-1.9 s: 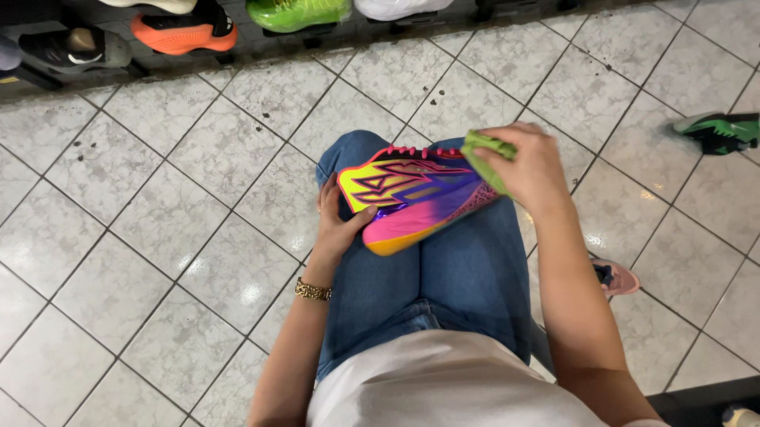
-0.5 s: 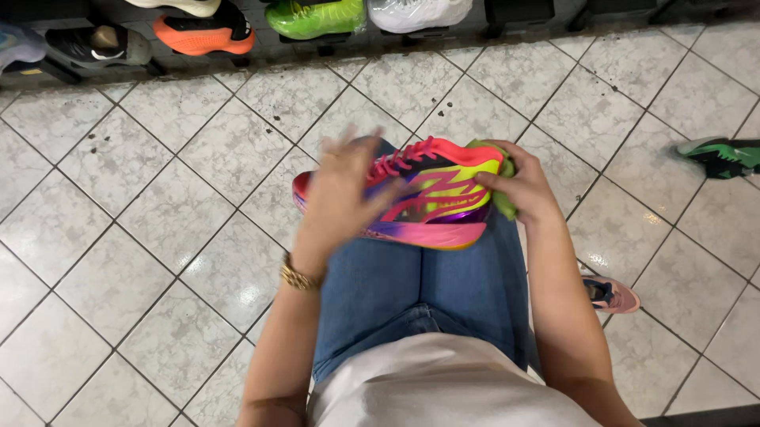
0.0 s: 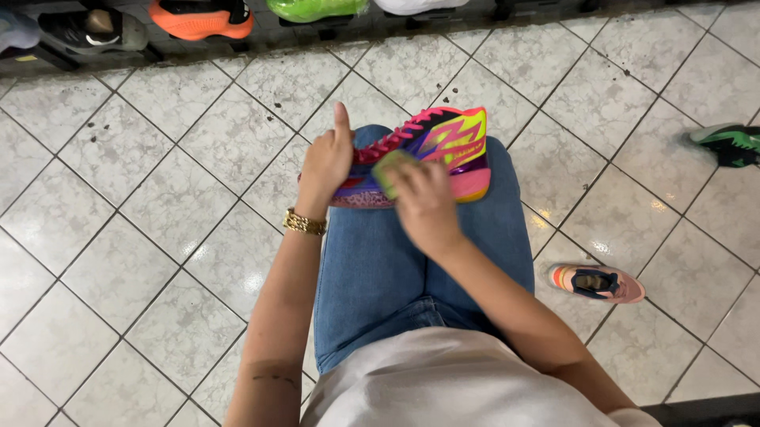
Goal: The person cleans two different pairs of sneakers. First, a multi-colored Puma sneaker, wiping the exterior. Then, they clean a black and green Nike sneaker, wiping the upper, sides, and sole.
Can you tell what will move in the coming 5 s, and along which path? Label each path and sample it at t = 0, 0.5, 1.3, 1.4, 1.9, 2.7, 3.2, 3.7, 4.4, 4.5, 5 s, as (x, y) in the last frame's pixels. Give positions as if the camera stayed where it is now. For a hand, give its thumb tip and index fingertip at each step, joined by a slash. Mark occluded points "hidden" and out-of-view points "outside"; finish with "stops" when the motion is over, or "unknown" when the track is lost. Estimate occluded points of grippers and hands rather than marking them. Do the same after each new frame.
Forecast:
multi-colored pink, purple and yellow Puma sneaker: (413, 160) (403, 160) (397, 151) (395, 150) (418, 173) (413, 184) (430, 236) (433, 234) (410, 189) (406, 185) (401, 167)
lime green cleaning cloth: (392, 172) (442, 157) (483, 146) (469, 141) (351, 180) (475, 167) (471, 187) (492, 200) (508, 204) (504, 199) (506, 189)
left hand: (346, 110)/(358, 143) (319, 106)/(338, 107) (355, 139)/(344, 170) (350, 139)/(343, 172) (274, 143)/(322, 130) (370, 177)/(349, 176) (395, 259)/(374, 214) (392, 256)/(374, 212) (362, 258)/(324, 182) (361, 256)/(324, 177) (344, 219)/(317, 156)
right hand: (398, 190)/(387, 171) (442, 169)/(429, 152) (481, 149)/(474, 126) (472, 156)/(462, 128) (361, 193)/(346, 179) (470, 164)/(481, 148) (462, 202)/(446, 185) (486, 210)/(468, 199) (481, 182)/(491, 147) (480, 174)/(487, 150) (477, 188)/(491, 147)

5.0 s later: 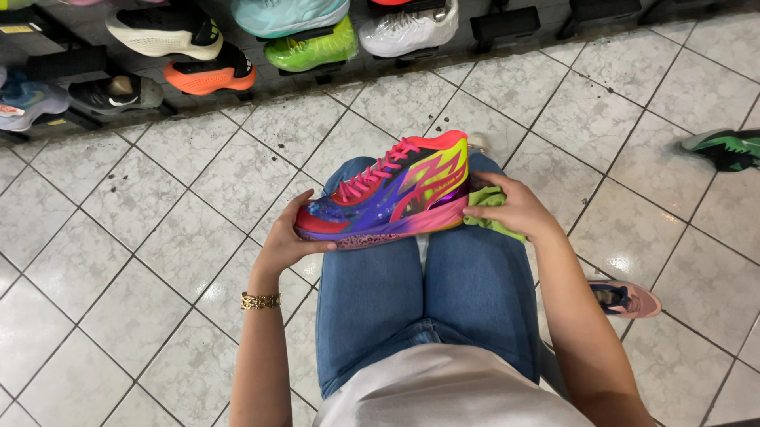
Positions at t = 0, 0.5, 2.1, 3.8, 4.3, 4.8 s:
multi-colored pink, purple and yellow Puma sneaker: (389, 197) (388, 177) outside outside outside outside
lime green cleaning cloth: (490, 211) (474, 172) outside outside outside outside
left hand: (339, 249)/(312, 193) (335, 218)/(320, 204) (484, 7)/outside outside outside outside
right hand: (462, 212)/(474, 173) (456, 169)/(483, 152) outside outside outside outside

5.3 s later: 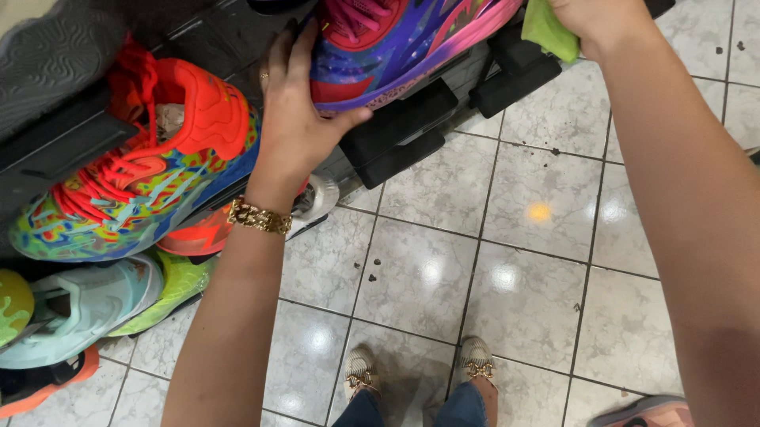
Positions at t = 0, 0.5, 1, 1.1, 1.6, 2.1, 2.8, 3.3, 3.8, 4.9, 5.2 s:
multi-colored pink, purple and yellow Puma sneaker: (406, 43) (384, 42) stops
lime green cleaning cloth: (611, 130) (658, 243) outside outside outside outside outside (667, 402) (705, 332) outside outside
black and green Nike sneaker: (712, 193) (712, 193) (712, 193) (712, 193) (712, 193) (712, 193) (712, 193) (712, 193) (739, 226) outside (507, 426)
left hand: (369, 113)/(313, 19) (403, 244)/(389, 165) outside outside (451, 406)/(446, 392) (517, 418)/(510, 414) (641, 294)/(620, 276) (673, 234)/(646, 194) (698, 238)/(676, 228) (572, 377)/(534, 349) (438, 407)/(420, 397)

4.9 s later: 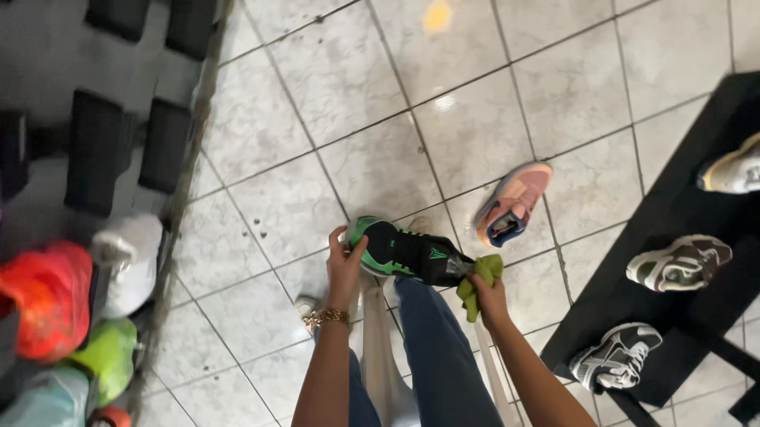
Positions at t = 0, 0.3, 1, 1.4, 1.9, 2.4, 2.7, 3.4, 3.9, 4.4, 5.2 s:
lime green cleaning cloth: (479, 283) (434, 277) (321, 284) (335, 419) outside outside outside outside outside outside (379, 421)
black and green Nike sneaker: (410, 254) (357, 291) (270, 346) outside outside outside outside outside outside outside outside
left hand: (367, 239)/(346, 230) (299, 315)/(296, 311) (232, 404)/(229, 393) outside outside outside outside outside outside outside outside
right hand: (465, 272)/(474, 271) (417, 271)/(429, 266) (300, 288)/(315, 269) outside/(320, 395) outside outside outside outside outside outside outside/(366, 409)

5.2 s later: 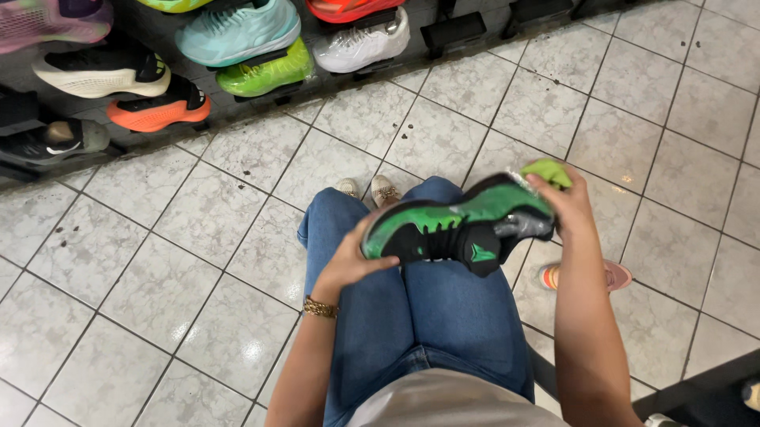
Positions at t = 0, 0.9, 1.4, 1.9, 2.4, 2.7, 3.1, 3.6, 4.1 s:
lime green cleaning cloth: (547, 173) (524, 192) (372, 267) (550, 191) (545, 167) (418, 221) (491, 171) (474, 200) (512, 177)
black and green Nike sneaker: (458, 228) (468, 243) (467, 236) (467, 247) (444, 225) (444, 217) (443, 235) (431, 233) (421, 189)
left hand: (400, 266)/(388, 211) (416, 275)/(403, 223) (395, 268)/(394, 237) (409, 270)/(403, 225) (400, 287)/(336, 212) (421, 279)/(349, 209) (425, 289)/(361, 215) (423, 286)/(353, 206) (381, 267)/(349, 187)
right hand: (523, 178)/(537, 165) (505, 204)/(523, 201) (394, 252)/(389, 241) (542, 183)/(552, 183) (522, 170)/(536, 165) (433, 229)/(434, 211) (486, 180)/(488, 167) (478, 196)/(484, 182) (511, 165)/(514, 156)

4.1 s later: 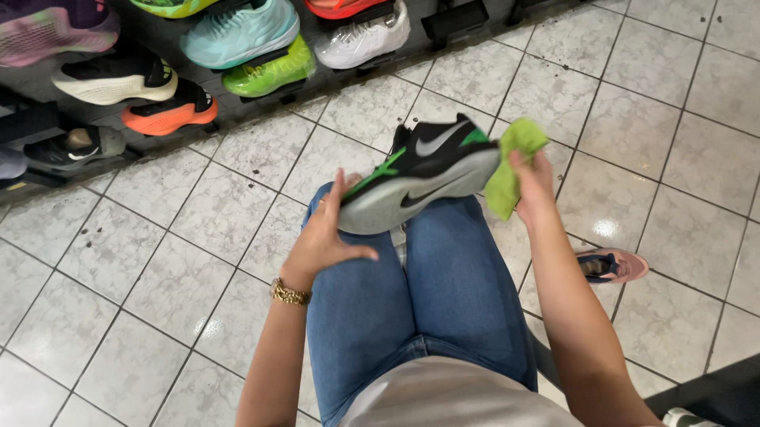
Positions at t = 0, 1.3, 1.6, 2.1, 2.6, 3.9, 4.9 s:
lime green cleaning cloth: (513, 164) (336, 241) (403, 240) (386, 248) (494, 192) (347, 209) (380, 198)
black and green Nike sneaker: (419, 178) (426, 204) (430, 203) (427, 200) (422, 211) (429, 200) (434, 217)
left hand: (380, 256)/(346, 178) (377, 263)/(299, 197) (377, 261)/(357, 204) (372, 253)/(365, 216) (382, 276)/(365, 210) (391, 268)/(359, 214) (374, 256)/(349, 214)
right hand: (511, 151)/(515, 142) (331, 232)/(325, 227) (404, 249)/(395, 228) (396, 241)/(381, 239) (505, 183)/(504, 163) (368, 226)/(374, 219) (386, 211)/(395, 210)

